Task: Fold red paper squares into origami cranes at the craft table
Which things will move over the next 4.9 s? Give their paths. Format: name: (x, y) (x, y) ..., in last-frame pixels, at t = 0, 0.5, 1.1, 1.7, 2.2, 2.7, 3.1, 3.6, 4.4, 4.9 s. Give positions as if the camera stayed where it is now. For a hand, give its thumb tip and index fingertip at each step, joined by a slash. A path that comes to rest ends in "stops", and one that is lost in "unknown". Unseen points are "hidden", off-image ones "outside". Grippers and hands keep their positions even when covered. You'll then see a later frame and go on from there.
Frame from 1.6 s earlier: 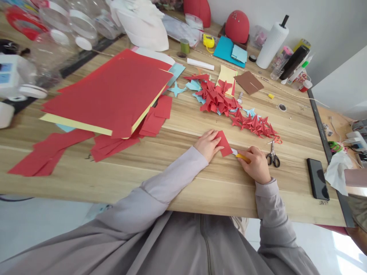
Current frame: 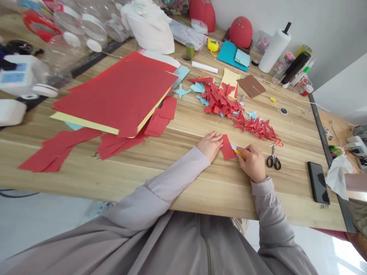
yellow utility knife: (241, 154) (244, 153) (245, 156) (247, 160) (244, 154) (239, 153) (239, 151) (240, 152) (260, 154) (266, 163)
left hand: (223, 144)/(225, 142) (225, 146)/(224, 142) (229, 155)/(225, 143) (225, 145)/(225, 144) (226, 144)/(226, 143) (223, 144)/(225, 143) (223, 145)/(225, 144) (223, 144)/(225, 143) (225, 146)/(225, 143) (222, 141)/(225, 139)
right hand: (238, 154)/(237, 148) (242, 153)/(242, 148) (242, 160)/(240, 152) (244, 163)/(243, 156) (240, 154)/(239, 148) (238, 152)/(236, 146) (238, 152)/(237, 146) (238, 151)/(237, 146) (260, 157)/(261, 155) (233, 153)/(238, 152)

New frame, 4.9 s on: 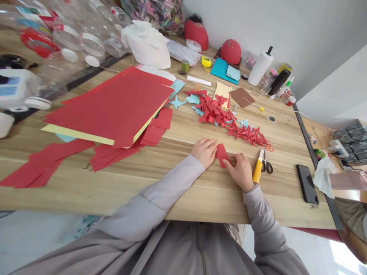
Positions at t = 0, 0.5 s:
left hand: (216, 148)/(219, 146) (224, 155)/(217, 142)

